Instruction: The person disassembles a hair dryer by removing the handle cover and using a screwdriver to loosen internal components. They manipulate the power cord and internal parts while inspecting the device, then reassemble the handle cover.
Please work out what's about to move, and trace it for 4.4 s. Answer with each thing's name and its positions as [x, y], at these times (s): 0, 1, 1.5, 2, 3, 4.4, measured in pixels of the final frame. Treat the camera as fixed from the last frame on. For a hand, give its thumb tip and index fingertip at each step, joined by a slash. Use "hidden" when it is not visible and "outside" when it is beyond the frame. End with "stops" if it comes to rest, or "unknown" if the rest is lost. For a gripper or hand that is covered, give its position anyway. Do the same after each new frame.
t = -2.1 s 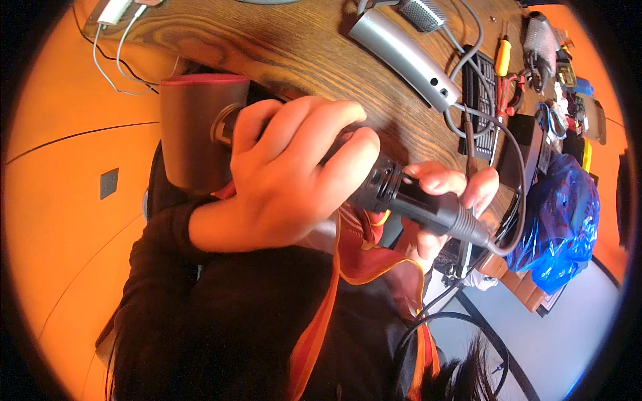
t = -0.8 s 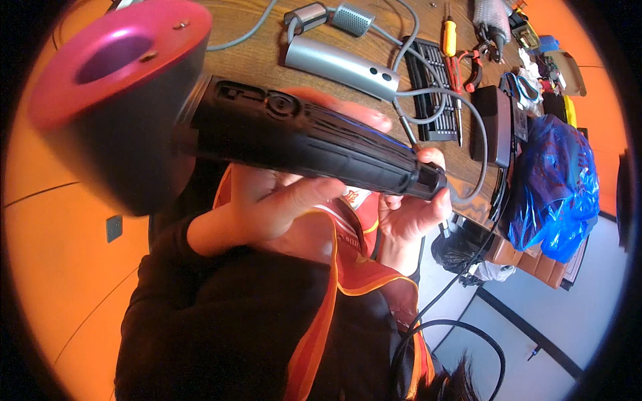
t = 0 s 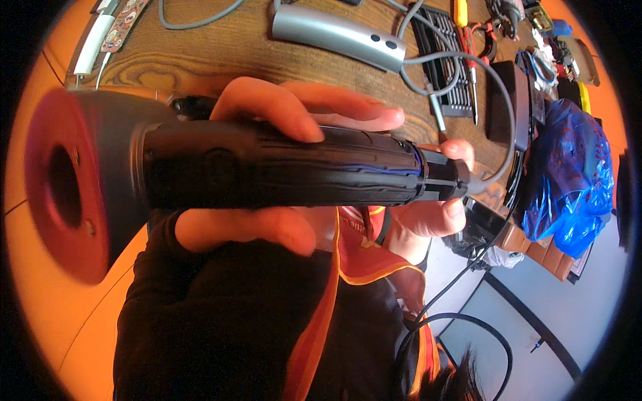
gray and pink hair dryer: [246, 165] [280, 144] [195, 71] outside outside outside
gray precision screwdriver: [441, 125] [460, 185] [479, 167] [538, 186] [516, 204] [497, 126]
left hand: [290, 247]/[298, 108] [291, 182]/[288, 109] [139, 95]/[192, 18] outside outside outside
right hand: [461, 208]/[445, 137] [433, 227]/[463, 147] [354, 182]/[441, 45] [478, 163]/[500, 3] [390, 134]/[552, 55] [463, 55]/[505, 21]

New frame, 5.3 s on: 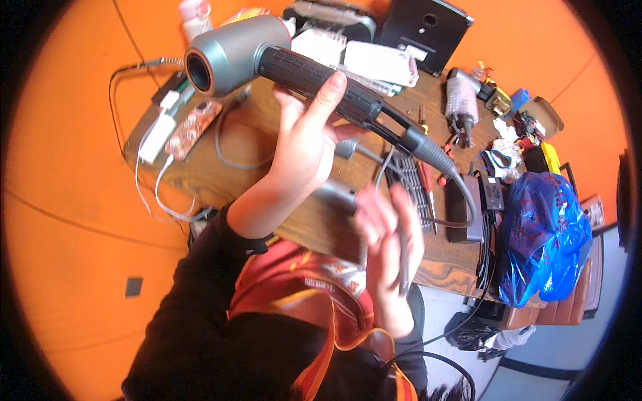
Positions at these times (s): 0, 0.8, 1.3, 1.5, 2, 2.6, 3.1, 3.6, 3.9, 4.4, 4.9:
gray and pink hair dryer: [306, 78] [339, 4] outside outside [376, 13] [378, 12] [391, 21] [377, 21] [376, 21] [357, 17] [339, 12]
gray precision screwdriver: [404, 251] [456, 182] [490, 122] [501, 97] [488, 90] [489, 97] [489, 104] [492, 93] [544, 144] [450, 162] [444, 156]
left hand: [331, 79]/[328, 71] [371, 7]/outside outside outside/[375, 0] outside/[390, 14] outside/[392, 10] outside/[411, 19] outside/[389, 12] outside/[389, 16] outside/[372, 1] outside
right hand: [393, 231]/[387, 192] [577, 353]/[605, 291] [579, 151]/[554, 108] [471, 78]/[475, 54] [461, 71]/[459, 46] [446, 84]/[459, 55] [452, 81]/[463, 56] [487, 66]/[481, 44] [565, 139]/[537, 115] [448, 155]/[448, 153] [444, 155]/[445, 153]

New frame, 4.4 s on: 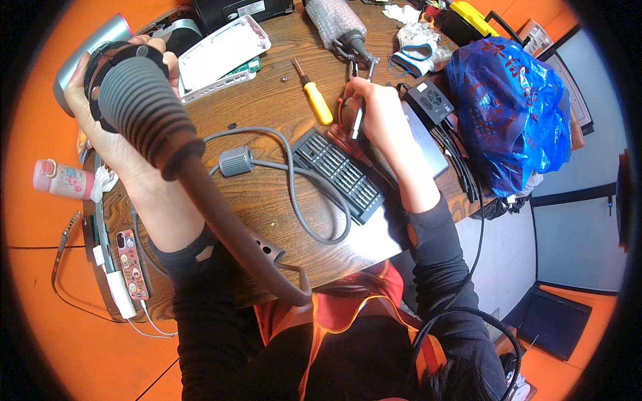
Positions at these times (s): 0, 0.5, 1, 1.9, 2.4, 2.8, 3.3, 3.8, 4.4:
gray and pink hair dryer: [122, 80] [111, 90] [128, 83] [133, 88] [120, 93] [122, 96] hidden hidden [211, 92]
gray precision screwdriver: [362, 100] [352, 96] [349, 100] [351, 98] [344, 99] [343, 99] [348, 99] [277, 178] [341, 113]
left hand: [74, 85]/[124, 42] [76, 88]/[114, 49] [90, 59]/[114, 56] [96, 57]/[131, 49] [96, 64]/[126, 52] [94, 68]/[126, 54] [80, 79]/[108, 44] [150, 26]/[165, 24] [225, 35]/[226, 36]
right hand: [355, 96]/[354, 92] [351, 95]/[351, 92] [348, 99]/[349, 97] [355, 98]/[349, 90] [342, 97]/[343, 93] [337, 98]/[340, 96] [340, 99]/[339, 96] [269, 187]/[273, 185] [311, 102]/[333, 101]

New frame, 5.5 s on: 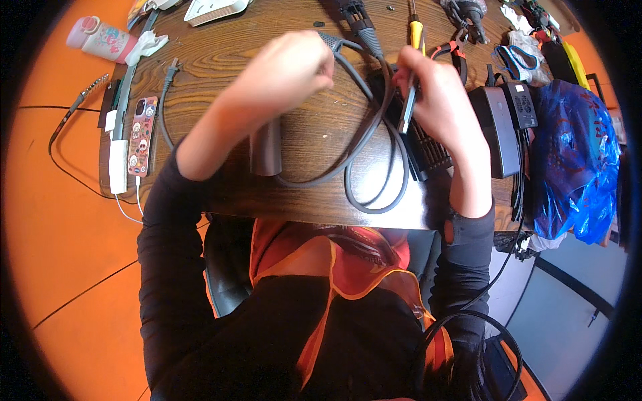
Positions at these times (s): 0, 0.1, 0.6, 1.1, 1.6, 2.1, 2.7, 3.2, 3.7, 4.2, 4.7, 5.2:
gray precision screwdriver: [412, 90] [425, 81] [430, 85] [442, 84] [440, 82] [448, 71] [431, 66] [432, 72] [429, 72] [417, 60] stops
tiny screw: hidden hidden hidden [334, 99] [339, 98] [341, 84] [345, 63] [352, 71] [353, 73] [337, 59] [335, 50] [330, 47]
left hand: [326, 74]/[320, 68] [334, 91]/[328, 82] [322, 97]/[324, 85] [326, 99]/[325, 92] [331, 98]/[332, 91] [339, 80]/[337, 79] [331, 58]/[318, 42] [340, 70]/[324, 40] [340, 74]/[328, 37] [329, 60]/[314, 29] [312, 41]/[298, 15] [313, 43]/[329, 50]
right hand: [408, 80]/[409, 74] [412, 72]/[421, 69] [393, 58]/[417, 62] [430, 51]/[424, 46] [424, 51]/[423, 49] [439, 47]/[431, 43] [458, 52]/[448, 62] [457, 54]/[449, 66] [451, 55]/[443, 67] [418, 55]/[422, 49] [428, 51]/[421, 45] [424, 57]/[422, 47]

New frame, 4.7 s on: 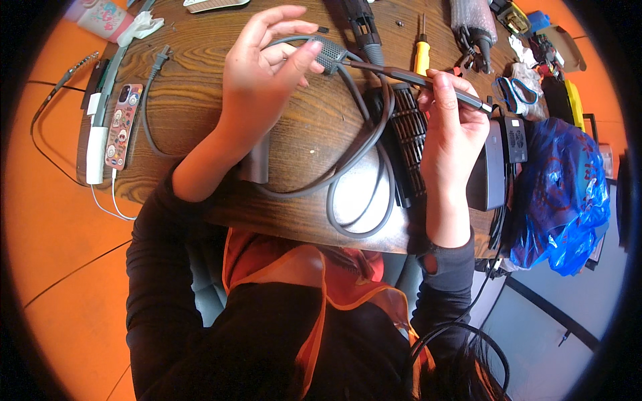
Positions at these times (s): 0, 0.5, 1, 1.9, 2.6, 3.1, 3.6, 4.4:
gray and pink hair dryer: [359, 16] [359, 16] [359, 16] [359, 16] outside outside outside outside
gray precision screwdriver: [423, 82] [420, 84] [396, 95] [364, 99] [453, 55] [462, 54] [520, 106] [456, 219]
tiny screw: [339, 62] [335, 58] [317, 49] [310, 48] outside outside outside outside
left hand: [317, 48]/[307, 17] [318, 50]/[332, 60] [309, 41]/[322, 50] [297, 42]/[311, 47] outside/[350, 6] outside unknown
right hand: [437, 78]/[430, 71] [432, 85]/[432, 73] [411, 105]/[393, 73] [358, 112]/[378, 106] [449, 80]/[452, 82] [459, 79]/[460, 81] [511, 133]/[512, 135] [434, 280]/[500, 304]

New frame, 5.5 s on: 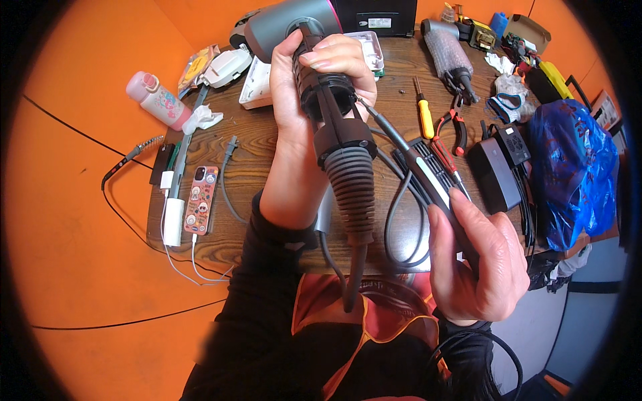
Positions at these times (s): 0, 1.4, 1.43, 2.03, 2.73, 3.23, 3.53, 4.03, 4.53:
gray and pink hair dryer: [319, 75] [319, 77] [319, 77] [300, 74] [291, 74] [287, 75] stops
gray precision screwdriver: [426, 180] [423, 180] [423, 180] [420, 186] [416, 192] [411, 191] [407, 189] [413, 194] [416, 194]
left hand: [290, 30]/[308, 51] [302, 29]/[312, 48] [302, 29]/[312, 48] [277, 27]/[294, 45] [266, 28]/[283, 45] [258, 29]/[274, 47] [263, 29]/[274, 49] [260, 27]/[273, 50] [257, 27]/[273, 49]
right hand: [434, 215]/[459, 192] [438, 219]/[460, 196] [438, 220]/[460, 197] [438, 227]/[459, 201] [422, 230]/[450, 206] [421, 230]/[447, 209] [418, 237]/[442, 212] [415, 230]/[444, 207] [417, 229]/[442, 205]

